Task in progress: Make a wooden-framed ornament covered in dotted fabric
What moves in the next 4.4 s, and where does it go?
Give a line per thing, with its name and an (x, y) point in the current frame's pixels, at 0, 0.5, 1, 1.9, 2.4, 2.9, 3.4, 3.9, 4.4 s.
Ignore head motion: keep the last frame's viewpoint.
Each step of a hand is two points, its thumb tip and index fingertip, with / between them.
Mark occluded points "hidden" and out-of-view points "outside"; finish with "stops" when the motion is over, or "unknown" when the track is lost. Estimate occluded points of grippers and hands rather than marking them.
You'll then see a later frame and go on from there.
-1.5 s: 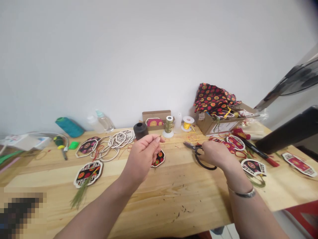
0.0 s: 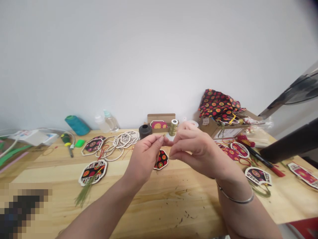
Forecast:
thin olive-green cord: (164, 136) (167, 141) (168, 140) (168, 139) (168, 140) (169, 142) (171, 145) (170, 142) (170, 141)
left hand: (166, 137)/(168, 145) (169, 141)/(172, 149) (168, 141)/(171, 148) (167, 141)/(167, 152) (167, 141)/(165, 155) (170, 143)/(168, 157) (173, 146)/(171, 161) (172, 142)/(174, 150) (176, 141)/(175, 146)
right hand: (170, 152)/(171, 160) (169, 140)/(171, 146) (169, 139)/(172, 143) (168, 140)/(165, 136) (168, 141)/(165, 139) (167, 144)/(166, 141) (169, 147)/(172, 147) (169, 139)/(174, 145) (171, 135)/(174, 143)

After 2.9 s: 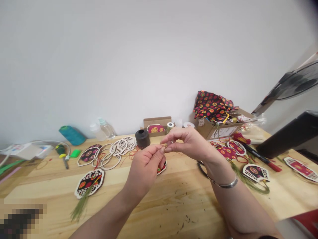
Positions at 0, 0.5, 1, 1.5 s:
left hand: (165, 148)/(164, 162) (168, 150)/(168, 166) (167, 147)/(170, 155) (170, 146)/(170, 151)
right hand: (163, 149)/(161, 146) (164, 152)/(167, 151) (163, 144)/(169, 149) (166, 140)/(169, 148)

